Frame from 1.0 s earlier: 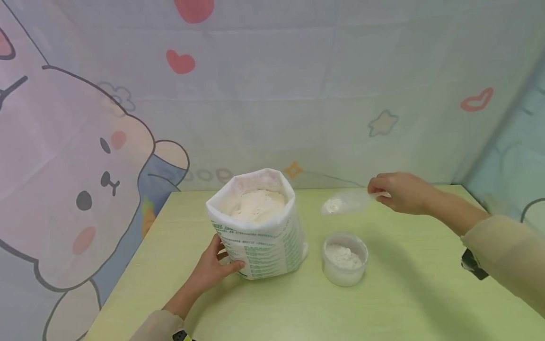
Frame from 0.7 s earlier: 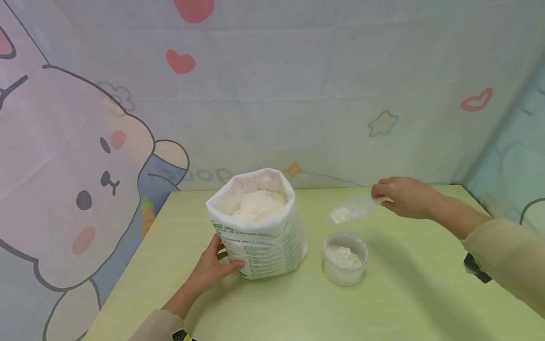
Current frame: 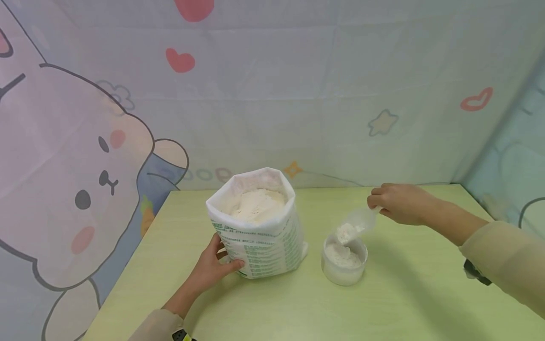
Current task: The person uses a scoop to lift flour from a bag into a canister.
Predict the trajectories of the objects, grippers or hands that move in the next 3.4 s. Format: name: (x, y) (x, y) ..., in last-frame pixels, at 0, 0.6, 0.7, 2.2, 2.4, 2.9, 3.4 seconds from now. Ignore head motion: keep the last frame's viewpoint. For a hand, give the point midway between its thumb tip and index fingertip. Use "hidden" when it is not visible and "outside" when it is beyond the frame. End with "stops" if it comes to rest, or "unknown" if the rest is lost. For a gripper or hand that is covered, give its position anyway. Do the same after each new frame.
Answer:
translucent plastic scoop: (358, 224) (359, 226) (358, 226) (358, 224) (359, 225) (353, 210) (339, 175)
right hand: (372, 210) (369, 210) (368, 209) (375, 210) (374, 214) (370, 203) (358, 174)

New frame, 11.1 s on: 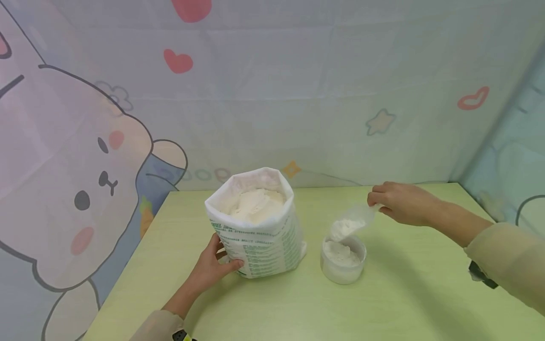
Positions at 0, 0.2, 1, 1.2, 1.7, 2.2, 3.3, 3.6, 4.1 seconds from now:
translucent plastic scoop: (354, 222) (354, 223) (355, 224) (355, 223) (354, 222) (356, 223) (347, 213) (342, 199) (325, 165)
right hand: (370, 208) (369, 207) (363, 200) (362, 198) (361, 197) (365, 199) (362, 208) (358, 196) (344, 164)

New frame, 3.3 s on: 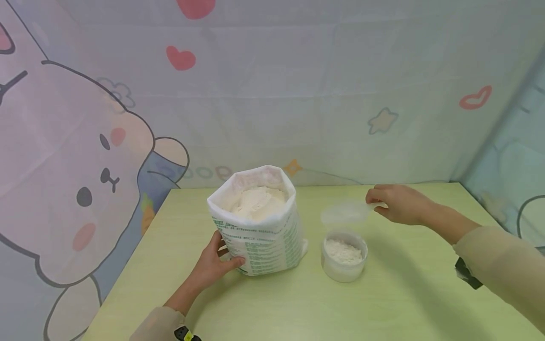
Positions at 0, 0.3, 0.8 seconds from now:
translucent plastic scoop: (348, 212) (344, 198) (327, 163)
right hand: (364, 207) (360, 195) (346, 162)

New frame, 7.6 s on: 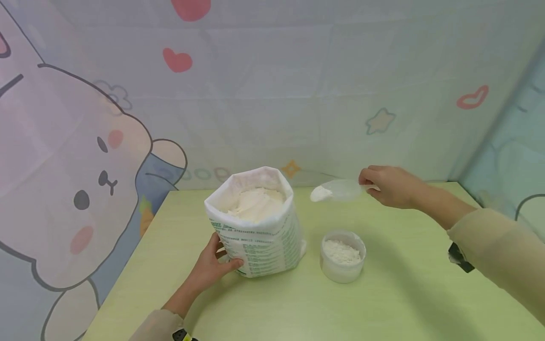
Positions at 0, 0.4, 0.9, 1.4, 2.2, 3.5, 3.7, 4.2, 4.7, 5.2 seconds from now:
translucent plastic scoop: (341, 190) (346, 204) (353, 218) (357, 222) (359, 223) (355, 219) (357, 219) (355, 222) (349, 210) (342, 187)
right hand: (358, 189) (363, 200) (369, 207) (371, 208) (366, 202) (363, 196) (367, 196) (371, 211) (367, 204) (361, 185)

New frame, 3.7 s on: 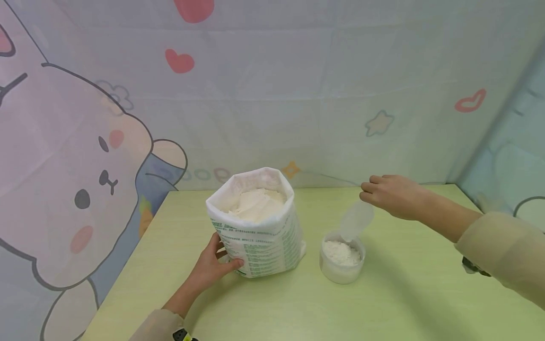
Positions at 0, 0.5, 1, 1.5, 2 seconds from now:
translucent plastic scoop: (357, 220) (355, 223) (349, 211) (342, 188) (321, 161)
right hand: (366, 197) (370, 212) (366, 205) (361, 186) (343, 161)

